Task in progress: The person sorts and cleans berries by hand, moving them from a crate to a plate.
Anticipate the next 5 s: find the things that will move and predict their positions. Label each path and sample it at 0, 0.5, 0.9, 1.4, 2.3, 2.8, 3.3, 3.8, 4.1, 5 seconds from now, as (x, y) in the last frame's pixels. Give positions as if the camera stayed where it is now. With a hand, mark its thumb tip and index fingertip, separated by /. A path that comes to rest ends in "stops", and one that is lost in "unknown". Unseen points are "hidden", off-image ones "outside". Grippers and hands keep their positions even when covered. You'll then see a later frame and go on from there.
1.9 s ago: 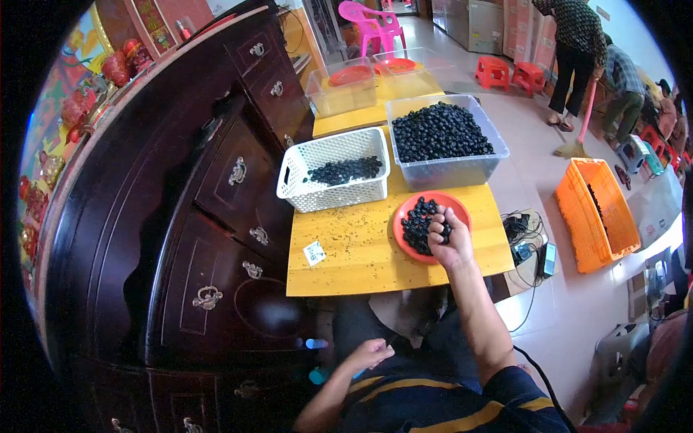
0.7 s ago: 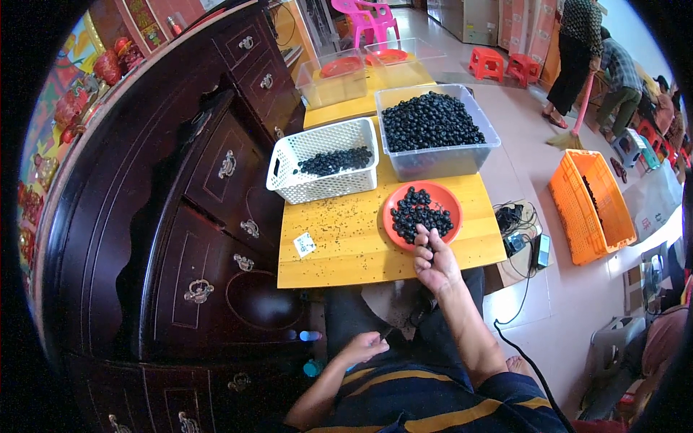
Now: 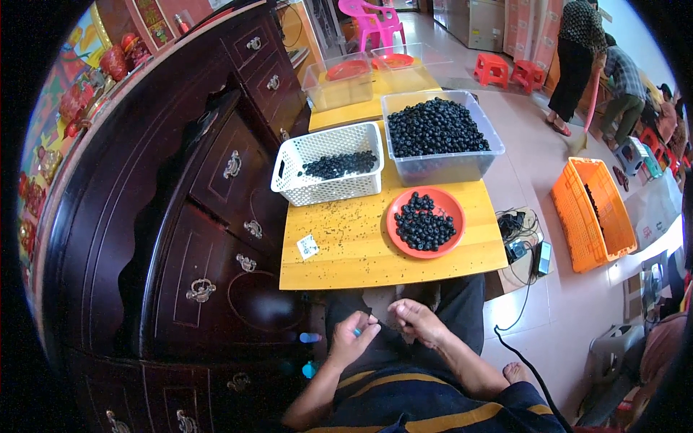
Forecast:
small knife with teal handle: (366, 328) (372, 327) (377, 328) (373, 324) (370, 330) (370, 321) (382, 321) (389, 325) (383, 317) (378, 313)
handful of black berries: (405, 296) (382, 326) (383, 320) (394, 331) (386, 320) (391, 317) (391, 326) (398, 329) (389, 323) (391, 316)
left hand: (378, 326)/(371, 325) (387, 332)/(381, 330) (393, 334)/(384, 331) (394, 327)/(383, 326) (387, 322)/(380, 314) (389, 322)/(377, 319) (398, 329)/(379, 324) (398, 331)/(377, 328) (397, 327)/(378, 322) (389, 318)/(371, 319)
right hand: (399, 306)/(392, 313) (386, 326)/(369, 323) (384, 318)/(377, 309) (387, 313)/(376, 321) (389, 312)/(389, 322) (397, 308)/(400, 319) (397, 314)/(392, 322) (397, 315)/(395, 323) (397, 315)/(389, 317) (392, 301)/(388, 310)

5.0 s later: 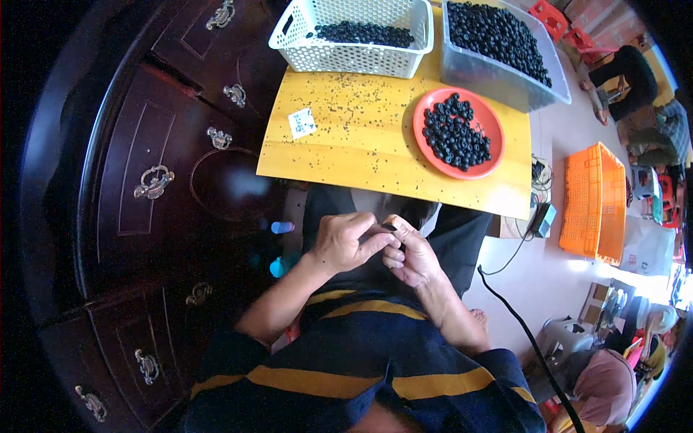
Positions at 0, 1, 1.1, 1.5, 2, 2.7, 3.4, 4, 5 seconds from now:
small knife with teal handle: (380, 228) (331, 246) (334, 247) (356, 250) (379, 253) (364, 251) (362, 232) (381, 240) (373, 237)
handful of black berries: (394, 237) (384, 185) (389, 212) (387, 258) (387, 260) (380, 244) (389, 232) (388, 245) (395, 229)
left hand: (392, 239)/(369, 234) (354, 241)/(350, 236) (358, 241)/(355, 233) (386, 267)/(389, 250) (382, 262)/(379, 248) (380, 249)/(378, 237) (384, 242)/(367, 232) (395, 252)/(372, 241) (392, 236)/(391, 224)
right hand: (400, 218)/(393, 228) (386, 157)/(370, 144) (392, 190)/(376, 175) (389, 238)/(372, 232) (385, 243)/(371, 236) (385, 239)/(382, 248) (398, 225)/(393, 234) (397, 237)/(391, 238) (405, 223)/(397, 231)

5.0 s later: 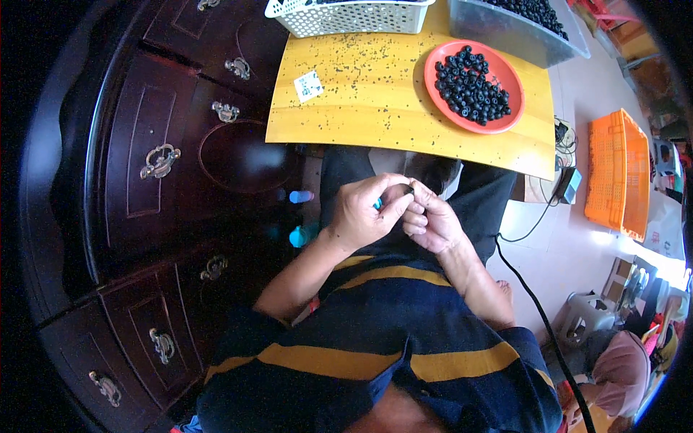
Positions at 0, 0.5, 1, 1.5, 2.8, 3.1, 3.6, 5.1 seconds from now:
small knife with teal handle: (387, 198) (349, 203) (342, 210) (383, 209) (388, 203) (388, 203) (381, 206) (376, 209)
handful of black berries: (410, 189) (396, 100) (375, 113) (402, 197) (414, 191) (414, 188) (407, 190) (400, 192)
left hand: (407, 196)/(405, 183) (373, 191)/(367, 195) (365, 198)/(358, 202) (401, 210)/(395, 191) (413, 196)/(413, 183) (416, 196)/(415, 183) (407, 196)/(402, 187) (402, 198)/(397, 190)
right hand: (421, 183)/(413, 191) (407, 89)/(396, 99) (378, 83)/(356, 85) (412, 173)/(397, 168) (421, 189)/(413, 194) (423, 187)/(420, 195) (419, 186)/(419, 199) (408, 186)/(406, 197)

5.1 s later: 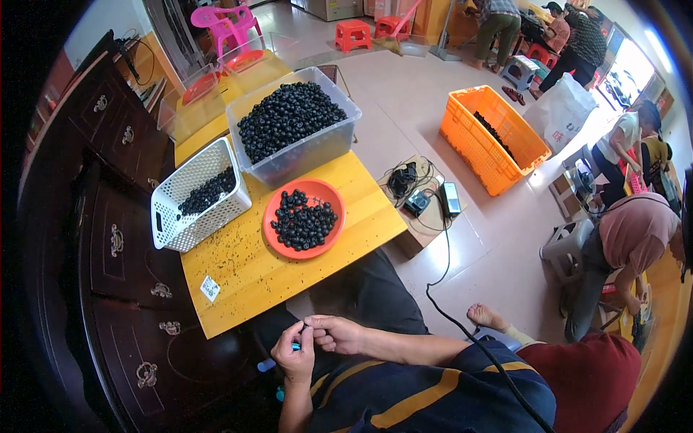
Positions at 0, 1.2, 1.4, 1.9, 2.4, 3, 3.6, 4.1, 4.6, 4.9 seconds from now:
small knife with teal handle: (297, 345) (299, 351) (301, 347) (299, 340) (307, 332) (295, 335) (248, 282) (277, 297) (318, 331) (321, 331)
handful of black berries: (305, 325) (309, 328) (309, 327) (315, 326) (316, 333) (313, 327) (328, 330) (330, 328) (332, 339) (334, 338)
left hand: (309, 328)/(301, 325) (308, 334)/(303, 334) (311, 332)/(303, 328) (315, 333)/(303, 331) (322, 334)/(303, 337) (314, 332)/(301, 330) (250, 291)/(242, 289) (287, 303)/(278, 294) (327, 338)/(317, 326) (328, 336)/(318, 330)
right hand: (308, 317)/(312, 325) (311, 319)/(318, 324) (313, 317)/(319, 323) (316, 316)/(322, 323) (316, 323)/(318, 328) (314, 318)/(315, 326) (320, 319)/(309, 322) (324, 311)/(311, 322) (322, 332)/(314, 335) (326, 331)/(318, 333)

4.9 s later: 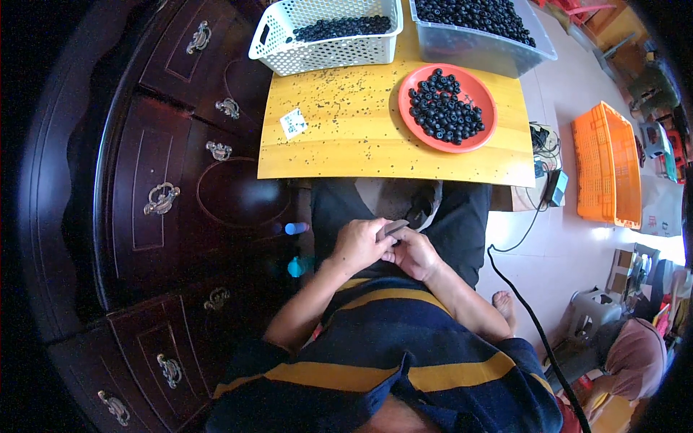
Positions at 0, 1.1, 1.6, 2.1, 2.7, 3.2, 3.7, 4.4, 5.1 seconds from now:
small knife with teal handle: (389, 229) (364, 233) (377, 222) (389, 228) (393, 229) (392, 220) (387, 221) (330, 65) (386, 221)
handful of black berries: (396, 244) hidden (398, 222) (396, 234) (403, 235) (397, 225) (394, 226) hidden hidden
left hand: (394, 239)/(386, 227) (387, 225)/(381, 225) (395, 226)/(381, 221) (403, 239)/(381, 230) (402, 237)/(380, 233) (404, 232)/(383, 226) (396, 230)/(387, 219) (350, 78)/(326, 58) (392, 232)/(387, 212)
right hand: (393, 232)/(383, 230) (391, 217)/(389, 226) (406, 213)/(403, 225) (404, 223)/(387, 232) (401, 222)/(399, 228) (403, 216)/(398, 224) (397, 217)/(392, 223) (403, 215)/(397, 212) (394, 223)/(386, 223)

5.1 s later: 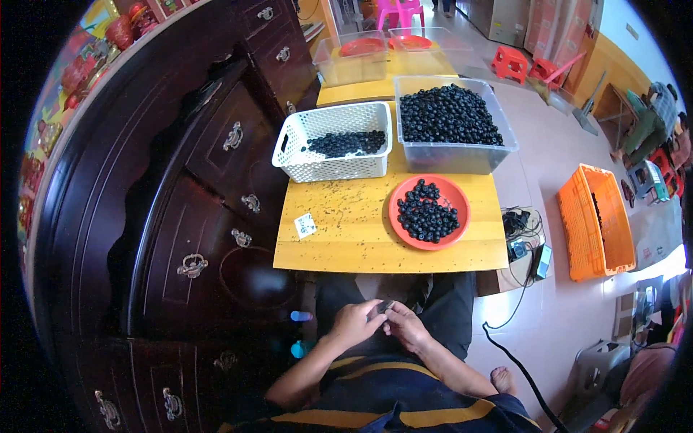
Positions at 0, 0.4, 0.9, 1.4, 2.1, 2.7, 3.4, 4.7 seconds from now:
left hand: (385, 318)/(380, 301) (382, 320)/(383, 303) (381, 319)/(381, 307) (387, 322)/(372, 307) (388, 327)/(368, 318) stops

